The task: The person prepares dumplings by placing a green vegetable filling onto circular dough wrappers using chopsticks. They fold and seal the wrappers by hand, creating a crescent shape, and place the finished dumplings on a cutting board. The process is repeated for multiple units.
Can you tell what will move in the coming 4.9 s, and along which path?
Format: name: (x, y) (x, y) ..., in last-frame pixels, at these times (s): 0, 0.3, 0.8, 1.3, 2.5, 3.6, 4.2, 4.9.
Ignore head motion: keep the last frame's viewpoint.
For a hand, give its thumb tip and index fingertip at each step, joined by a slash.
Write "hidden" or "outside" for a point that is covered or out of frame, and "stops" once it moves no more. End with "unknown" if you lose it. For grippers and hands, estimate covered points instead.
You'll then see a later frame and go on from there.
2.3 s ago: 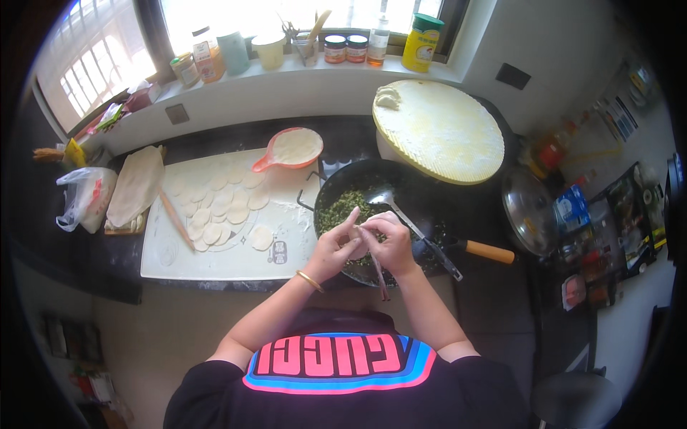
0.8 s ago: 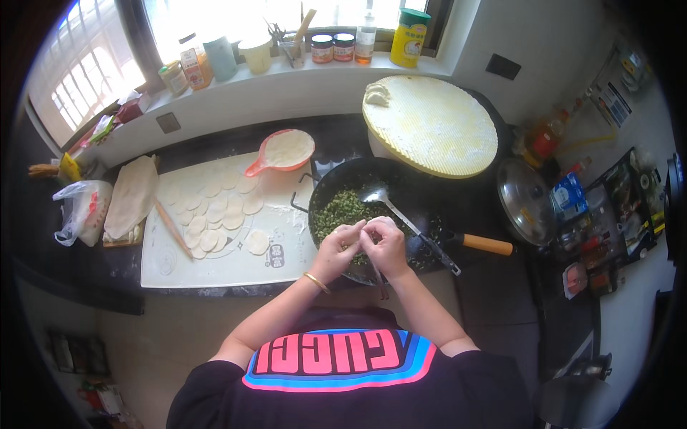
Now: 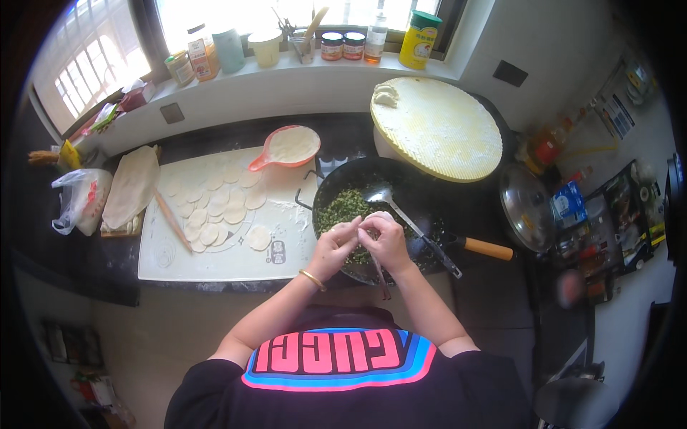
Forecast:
crescent dumpling: (355, 235) (354, 236) (351, 235) (347, 230) (282, 205) stops
round dough wrapper: (259, 237) (259, 237) (259, 237) (259, 237) (259, 237) (258, 240) (286, 237) (289, 237)
pair of brown chopsticks: (379, 272) (379, 272) (379, 272) (379, 272) (379, 272) (378, 270) (417, 234) (414, 235)
left hand: (358, 238)/(359, 216) (355, 239)/(357, 218) (358, 239)/(360, 217) (351, 234)/(353, 216) (283, 209)/(288, 201) (261, 236)/(259, 227) (285, 234)/(293, 224) (298, 242)/(295, 228)
right hand: (361, 231)/(362, 227) (362, 231)/(364, 230) (360, 227)/(359, 225) (356, 225)/(357, 222) (367, 243)/(371, 244) (385, 265)/(374, 264) (417, 230)/(415, 230) (411, 229)/(409, 229)

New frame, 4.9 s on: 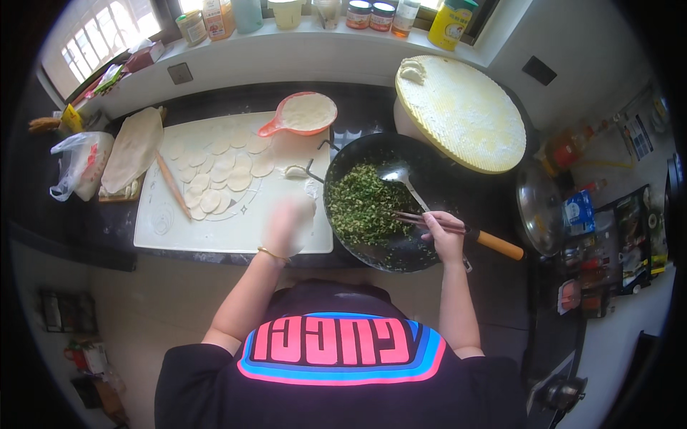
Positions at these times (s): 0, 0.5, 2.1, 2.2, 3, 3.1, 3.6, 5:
round dough wrapper: (299, 212) (320, 208) (328, 183) (328, 183) (342, 191) (349, 189) (352, 189) (359, 203)
pair of brown chopsticks: (432, 222) (402, 215) (420, 206) (419, 204) (424, 202) (422, 206) (409, 206) (431, 208)
left hand: (305, 215)/(304, 200) (311, 199)/(320, 193) (296, 166)/(330, 167) (296, 166)/(330, 167) (319, 165)/(350, 173) (324, 162)/(356, 171) (326, 161)/(358, 170) (332, 169)/(367, 187)
right hand: (427, 215)/(425, 214) (411, 208)/(406, 208) (419, 197)/(418, 196) (418, 196)/(416, 195) (436, 195)/(431, 195) (433, 200)/(429, 197) (428, 214)/(424, 209) (461, 198)/(451, 201)

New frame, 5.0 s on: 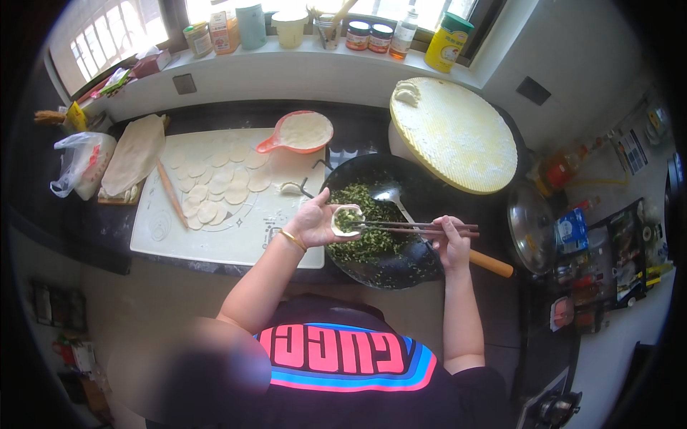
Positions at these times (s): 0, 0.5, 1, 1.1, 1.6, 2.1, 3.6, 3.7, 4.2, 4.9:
round dough wrapper: (348, 221) (346, 221) (349, 225) (347, 224) (345, 224) (325, 209) (342, 223) (340, 220) (346, 220) (350, 219)
pair of brown chopsticks: (419, 227) (423, 221) (405, 224) (403, 223) (401, 226) (399, 235) (403, 224) (408, 219) (370, 265) (369, 268)
left hand: (325, 188)/(358, 206) (325, 188)/(358, 207) (328, 189)/(361, 209) (327, 189)/(359, 207) (325, 189)/(357, 210) (301, 183)/(333, 197) (322, 189)/(354, 208) (319, 190)/(350, 207) (327, 190)/(355, 206) (331, 192)/(359, 206)
right hand: (449, 218)/(439, 221) (456, 214)/(446, 217) (437, 214)/(429, 217) (435, 214)/(427, 217) (430, 213)/(423, 218) (410, 224)/(407, 226) (432, 211)/(423, 215) (440, 209)/(430, 213) (376, 257)/(372, 252) (380, 228)/(387, 227)

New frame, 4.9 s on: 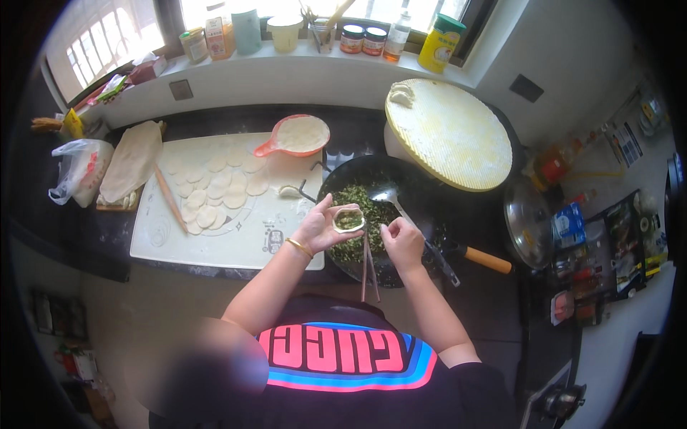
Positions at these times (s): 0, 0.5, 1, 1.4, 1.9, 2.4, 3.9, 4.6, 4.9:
round dough wrapper: (349, 220) (354, 222) (354, 225) (359, 224) (361, 223) (353, 220) (356, 226) (362, 225) (360, 221)
left hand: (330, 193)/(358, 206) (345, 205)/(367, 213) (362, 231)/(369, 209) (361, 228)/(367, 209) (358, 223)/(361, 215) (359, 226)/(357, 214) (365, 234)/(364, 221) (370, 234)/(368, 209) (369, 234)/(366, 205)
right hand: (379, 227)/(386, 226) (365, 228)/(369, 225) (367, 226)/(368, 218) (368, 224)/(369, 219) (367, 222)/(369, 220) (378, 222)/(376, 217) (375, 225)/(375, 221) (377, 218)/(377, 218) (374, 222)/(375, 215)

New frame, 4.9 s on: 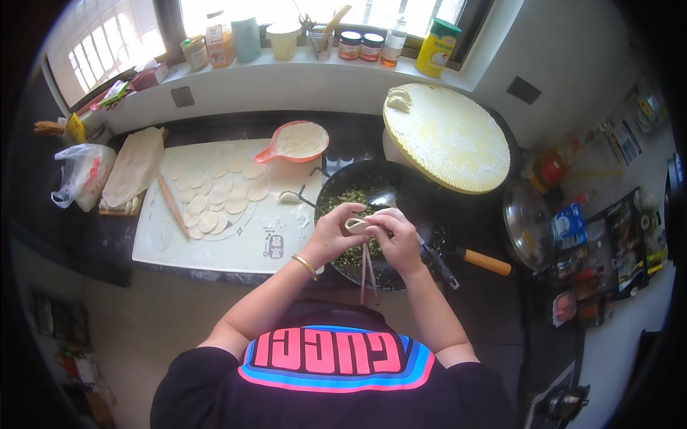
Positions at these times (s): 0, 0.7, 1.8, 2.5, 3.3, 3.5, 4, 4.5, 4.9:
left hand: (367, 237)/(364, 209) (366, 235)/(366, 208) (363, 235)/(354, 194) (363, 235)/(352, 196) (363, 240)/(355, 201) (359, 240)/(355, 203) (361, 244)/(359, 208) stops

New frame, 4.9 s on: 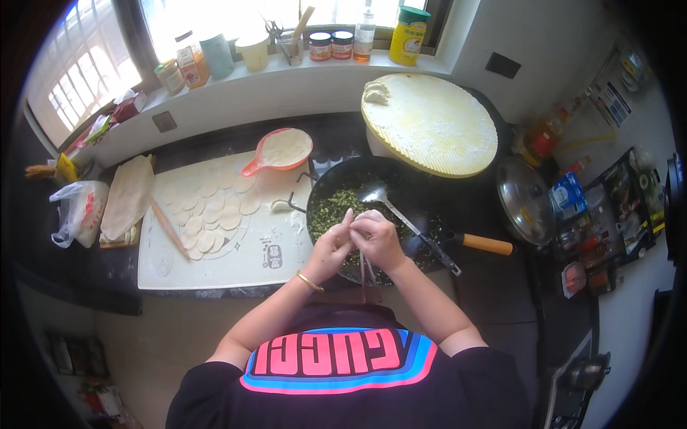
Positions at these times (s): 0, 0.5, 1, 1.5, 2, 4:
round dough wrapper: (354, 236) (353, 235) (356, 235) (353, 235) (348, 243) (275, 218)
left hand: (355, 243)/(351, 211) (353, 241)/(350, 212) (356, 244)/(356, 214) (353, 242)/(355, 215) (340, 224)/(357, 220) (239, 229)/(235, 214)
right hand: (354, 230)/(355, 226) (358, 229)/(359, 227) (357, 230)/(358, 228) (358, 229)/(360, 229) (360, 230)/(361, 229) (272, 251)/(271, 242)

